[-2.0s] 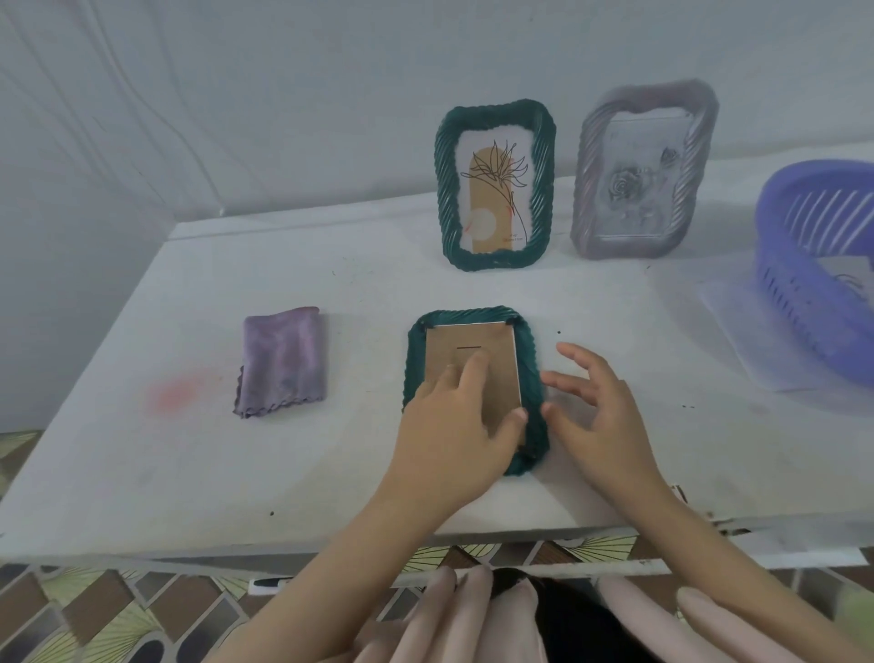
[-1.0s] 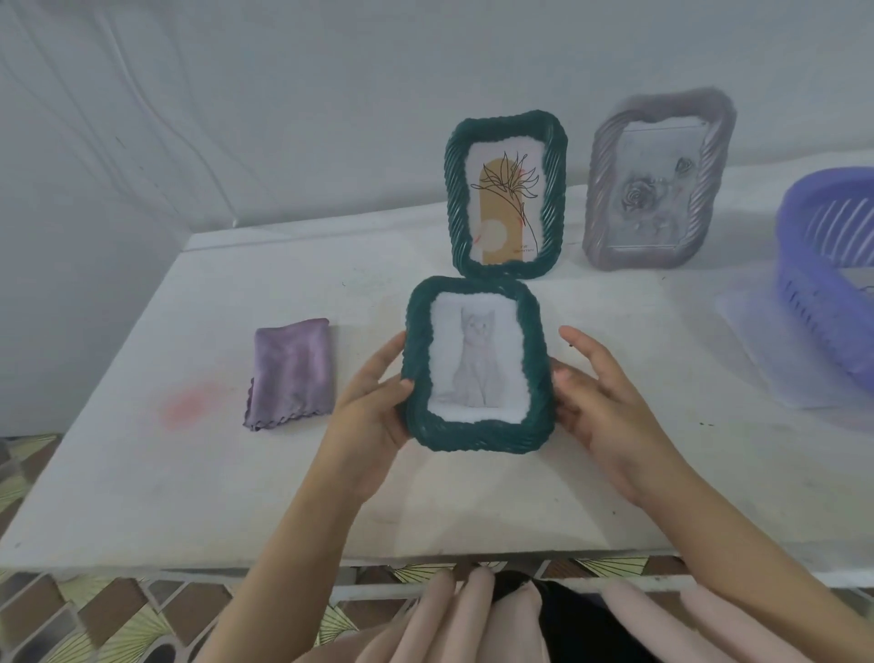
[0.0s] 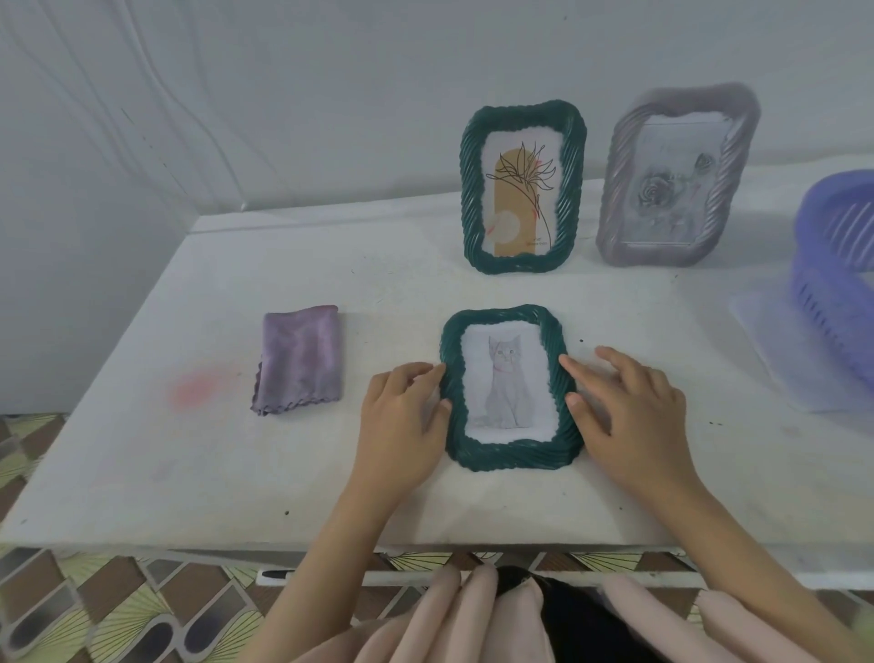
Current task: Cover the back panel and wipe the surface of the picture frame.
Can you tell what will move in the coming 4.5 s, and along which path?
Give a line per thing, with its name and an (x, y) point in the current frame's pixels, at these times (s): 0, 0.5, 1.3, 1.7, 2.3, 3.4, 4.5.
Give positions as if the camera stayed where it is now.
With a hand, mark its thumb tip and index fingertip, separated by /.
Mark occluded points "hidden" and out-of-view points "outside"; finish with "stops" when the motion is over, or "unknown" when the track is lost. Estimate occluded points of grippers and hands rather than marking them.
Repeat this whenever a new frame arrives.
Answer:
folded purple cloth: (299, 358) (299, 358) (301, 357) (363, 361) (542, 375) (526, 370) (491, 355)
left hand: (440, 393)/(439, 359) (415, 404)/(422, 384) (291, 376)/(249, 344) (343, 369)/(338, 310) (512, 398)/(499, 318) (486, 461)/(450, 338) (488, 465)/(449, 339)
right hand: (575, 396)/(564, 359) (570, 387)/(558, 359) (529, 374)/(532, 339) (537, 375)/(535, 342) (562, 367)/(558, 322) (507, 393)/(498, 332) (481, 381)/(463, 331)

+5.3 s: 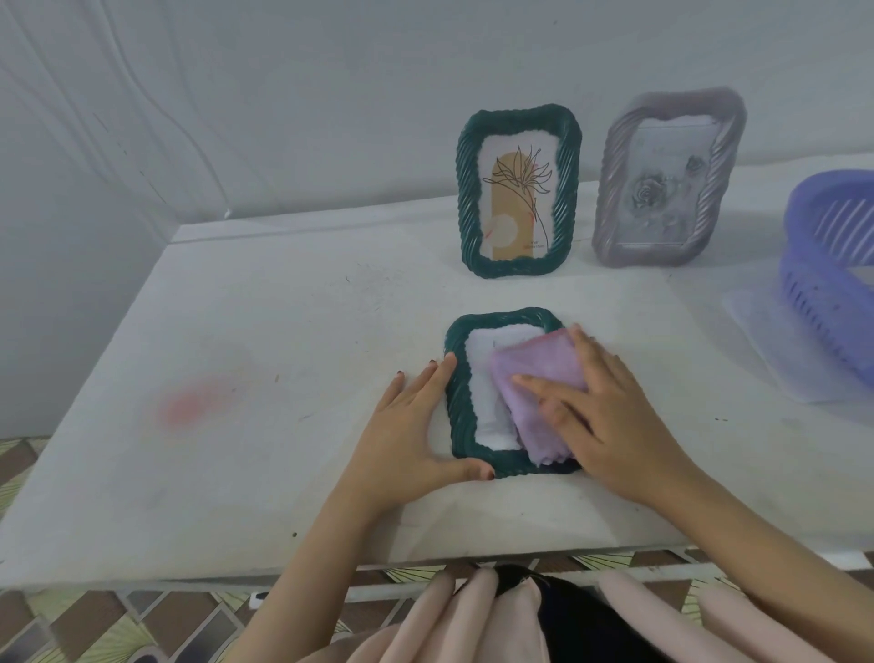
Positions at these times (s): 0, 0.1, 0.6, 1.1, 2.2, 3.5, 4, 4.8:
green picture frame with cat drawing: (512, 392) (512, 392) (512, 392) (512, 392) (458, 342) (377, 237) (368, 216) (367, 217)
folded purple cloth: (544, 394) (544, 395) (611, 372) (650, 359) (652, 346) stops
left hand: (500, 471)/(455, 346) (502, 470)/(455, 346) (504, 469)/(455, 346) (507, 466)/(457, 344) (399, 391)/(393, 296) (309, 216)/(296, 172) (308, 203)/(302, 167) (455, 227)/(458, 173)
right hand: (541, 395)/(513, 369) (540, 391)/(528, 362) (611, 363)/(611, 333) (604, 361)/(598, 326) (511, 364)/(499, 280) (418, 167)/(410, 127) (407, 153)/(397, 124) (560, 211)/(572, 169)

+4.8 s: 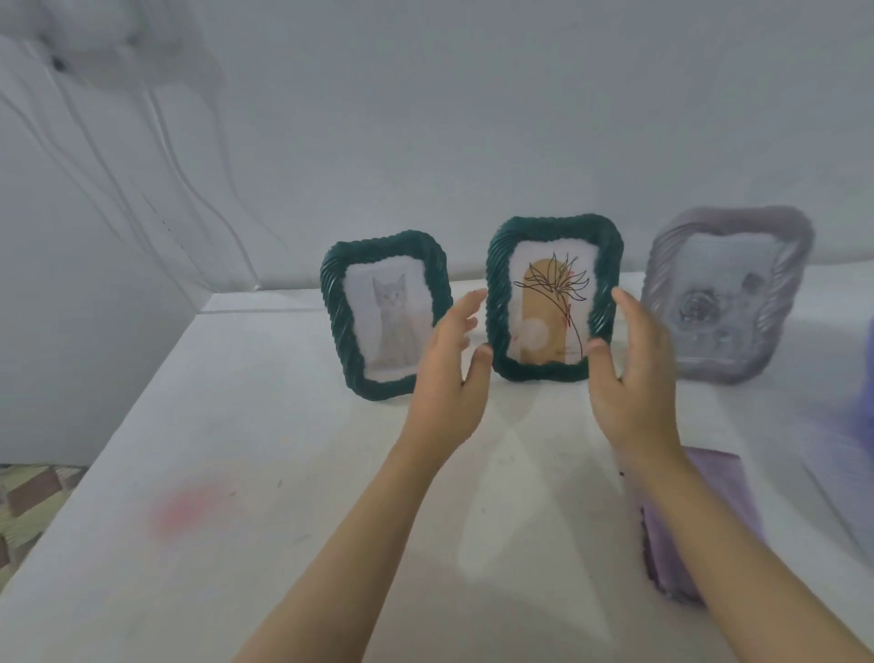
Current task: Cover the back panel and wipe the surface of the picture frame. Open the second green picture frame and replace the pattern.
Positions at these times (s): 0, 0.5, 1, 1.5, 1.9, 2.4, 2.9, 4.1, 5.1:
green picture frame for plant prints: (553, 297) (568, 321) (593, 395) (520, 448) (537, 485) (529, 530) stops
brown cardboard back panel with stand: hidden hidden hidden (534, 452) (534, 482) (527, 522) stops
orange flower print: (552, 302) (565, 320) (582, 392) hidden hidden hidden hidden hidden hidden
left hand: (481, 344)/(487, 290) (498, 352)/(481, 281) (555, 403)/(587, 337) (489, 423)/(518, 368) (458, 475)/(453, 400) (449, 508)/(444, 439) (461, 433)/(469, 406) (470, 414)/(476, 403) (472, 627)/(482, 603)
right hand: (598, 334)/(613, 288) (633, 350)/(652, 286) (633, 417)/(674, 326) (658, 441)/(646, 396) (609, 477)/(609, 425) (590, 524)/(598, 454) (567, 429)/(558, 394) (562, 419)/(557, 393) (592, 653)/(576, 597)

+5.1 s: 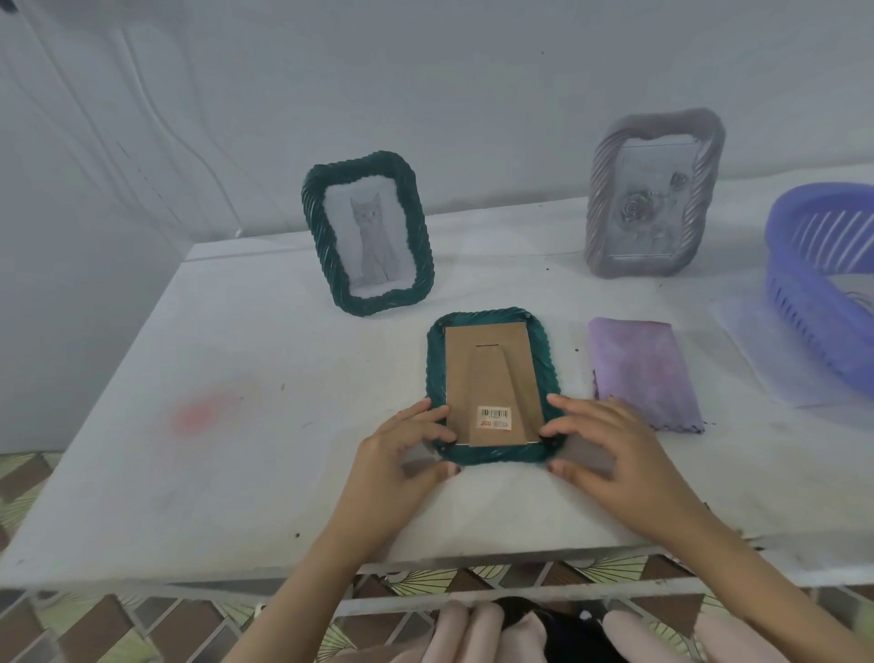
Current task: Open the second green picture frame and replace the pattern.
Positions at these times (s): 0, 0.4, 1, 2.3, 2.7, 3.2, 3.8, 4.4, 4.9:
brown cardboard back panel with stand: (493, 384) (493, 384) (493, 384) (495, 383) (492, 373) (405, 372) (363, 407) stops
left hand: (456, 464)/(462, 437) (455, 463)/(464, 453) (483, 449)/(490, 403) (483, 437)/(447, 367) (482, 435)/(459, 365) (386, 426)/(367, 358) (338, 453)/(329, 396) (463, 448)/(444, 369) (477, 435)/(458, 373)
right hand: (549, 460)/(537, 428) (548, 455)/(536, 437) (538, 441)/(516, 395) (534, 416)/(526, 369) (534, 398)/(530, 353) (438, 388)/(436, 338) (388, 420)/(385, 388) (599, 380)/(614, 361) (589, 381)/(591, 356)

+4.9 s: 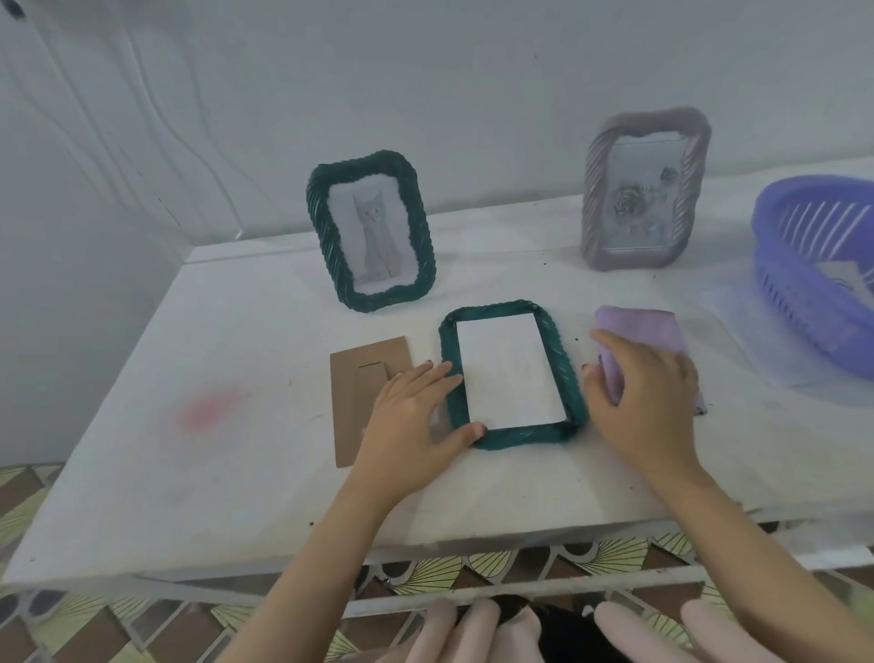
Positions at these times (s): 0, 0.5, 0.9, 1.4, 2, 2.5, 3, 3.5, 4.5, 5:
orange flower print: (509, 372) (508, 368) (516, 363) (586, 318) (688, 315) (749, 310) (775, 338) (772, 354) stops
monstera leaf print: (844, 282) (844, 282) (844, 282) (844, 282) (844, 282) (844, 282) (844, 282) (844, 282) (850, 302) (866, 282)
purple plastic basket: (822, 271) (822, 271) (822, 271) (822, 271) outside outside outside outside (853, 293) (853, 293)
left hand: (485, 420)/(464, 362) (492, 422)/(474, 358) (492, 414)/(484, 366) (530, 340)/(543, 317) (656, 314)/(683, 287) (726, 309)/(739, 290) (736, 334)/(752, 317) (740, 333)/(740, 321) (849, 295)/(841, 262) (854, 298)/(843, 262)
right hand: (591, 366)/(592, 342) (542, 378)/(546, 345) (548, 360)/(543, 337) (627, 326)/(626, 304) (849, 306)/(839, 278) outside outside/(864, 253) (848, 305)/(813, 282) outside outside

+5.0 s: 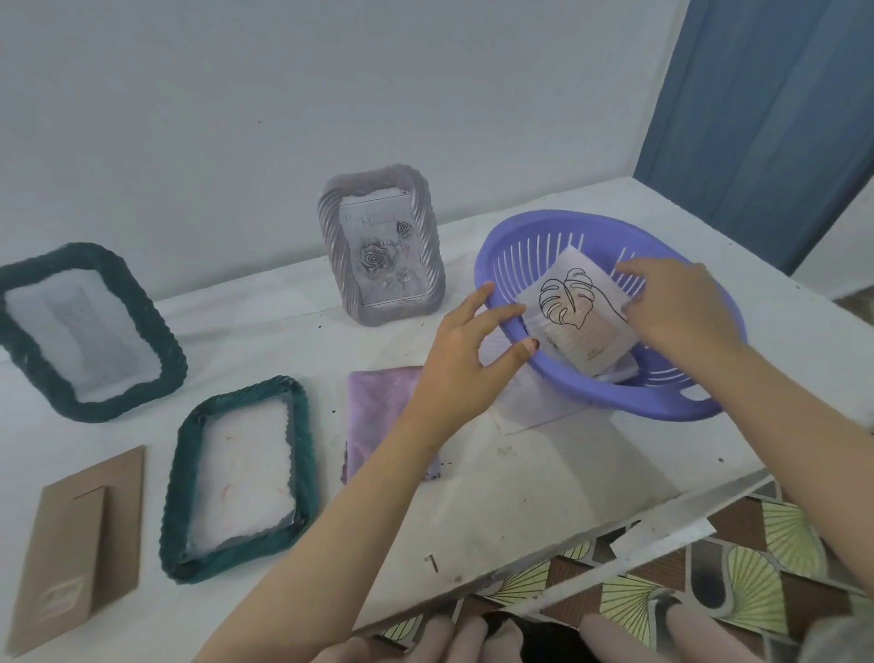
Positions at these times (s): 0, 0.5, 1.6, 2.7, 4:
monstera leaf print: (576, 310) (517, 270) (260, 449) (258, 467) (260, 467)
left hand: (532, 341)/(525, 306) (446, 291)/(460, 268) (192, 460)/(170, 432) (196, 483)/(199, 456) (66, 539)/(40, 511)
right hand: (640, 297)/(621, 257) (575, 278)/(568, 237) (263, 455)/(290, 384) (280, 460)/(275, 434) (285, 466)/(282, 445)

